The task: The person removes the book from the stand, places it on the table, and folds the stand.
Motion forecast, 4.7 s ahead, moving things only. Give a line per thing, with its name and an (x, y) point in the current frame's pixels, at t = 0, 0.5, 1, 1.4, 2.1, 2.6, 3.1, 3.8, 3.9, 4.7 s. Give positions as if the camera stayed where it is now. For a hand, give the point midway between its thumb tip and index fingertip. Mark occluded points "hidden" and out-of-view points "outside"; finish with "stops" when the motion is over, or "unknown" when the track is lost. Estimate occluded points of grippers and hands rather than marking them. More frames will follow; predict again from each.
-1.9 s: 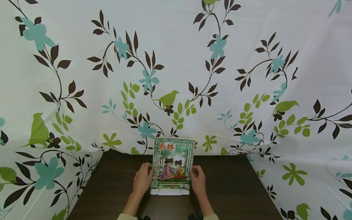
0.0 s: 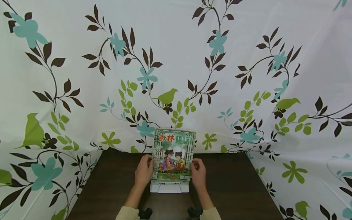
green illustrated magazine: (173, 155) (174, 152) (174, 152) (175, 151) (177, 149) (179, 146) (180, 145) (186, 141) (188, 141) (195, 142)
left hand: (151, 161) (151, 159) (151, 158) (152, 157) (154, 153) (156, 150) (157, 149) (162, 146) (163, 145) (172, 142)
right hand: (190, 164) (190, 162) (191, 161) (192, 161) (193, 159) (194, 157) (196, 157) (202, 155) (203, 155) (211, 155)

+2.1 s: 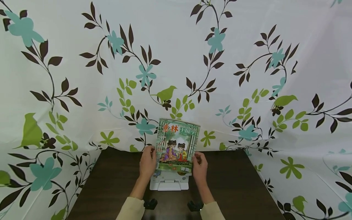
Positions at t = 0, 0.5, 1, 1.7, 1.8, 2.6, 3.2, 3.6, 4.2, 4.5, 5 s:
green illustrated magazine: (177, 147) (178, 144) (179, 143) (185, 140) (187, 139) (194, 140) (203, 143) (208, 147) (216, 153) (218, 155) (222, 161)
left hand: (154, 152) (155, 149) (156, 147) (161, 144) (162, 143) (171, 141) (180, 143) (187, 146) (196, 150) (200, 152) (206, 157)
right hand: (192, 157) (193, 155) (195, 155) (201, 153) (202, 153) (210, 152) (220, 155) (225, 158) (234, 164) (236, 166) (239, 172)

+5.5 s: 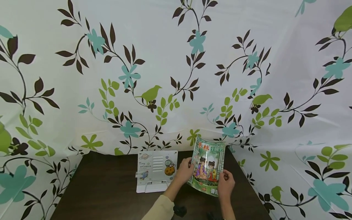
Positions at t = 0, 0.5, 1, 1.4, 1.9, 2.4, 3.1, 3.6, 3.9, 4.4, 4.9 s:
green illustrated magazine: (206, 166) (206, 171) (206, 174) (205, 176) stops
left hand: (192, 163) (191, 167) (193, 170) (192, 172) (191, 174) (190, 177) (190, 180) (191, 184) (191, 182) (191, 182) (191, 178)
right hand: (223, 175) (223, 178) (223, 181) (221, 182) (220, 182) (221, 184) (222, 186) stops

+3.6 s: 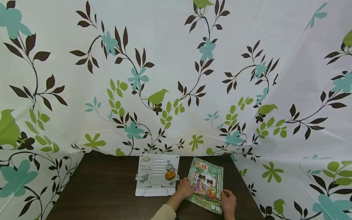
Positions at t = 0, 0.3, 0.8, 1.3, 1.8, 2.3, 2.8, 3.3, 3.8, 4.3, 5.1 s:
left hand: (191, 189) (191, 188) (191, 188) (192, 184) (189, 172) (175, 164) (155, 156) (141, 156) (139, 158) (138, 161) (137, 163)
right hand: (223, 196) (223, 197) (222, 198) (222, 196) (207, 191) (192, 191) (180, 194) (172, 196) (167, 201) (164, 206) (163, 203)

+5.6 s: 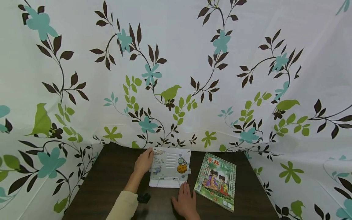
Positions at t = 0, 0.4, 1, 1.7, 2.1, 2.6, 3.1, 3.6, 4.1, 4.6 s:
left hand: (151, 155) (150, 155) (148, 156) (148, 157) (148, 158) (146, 158) (146, 160) (146, 161) (147, 162) (148, 165)
right hand: (175, 195) (175, 193) (175, 189) (175, 188) (175, 187) (175, 186) (176, 182) (176, 179) (177, 176) (177, 174)

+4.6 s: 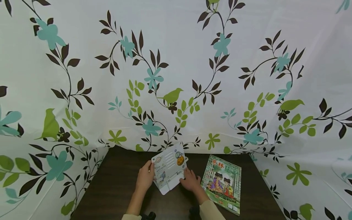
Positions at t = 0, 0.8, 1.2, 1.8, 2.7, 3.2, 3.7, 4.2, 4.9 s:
left hand: (152, 167) (154, 170) (154, 171) (156, 173) (160, 176) (162, 176) (166, 177) (170, 179) (170, 184)
right hand: (181, 176) (180, 174) (180, 171) (180, 169) (180, 166) (180, 166) (179, 164) (177, 163) (178, 161)

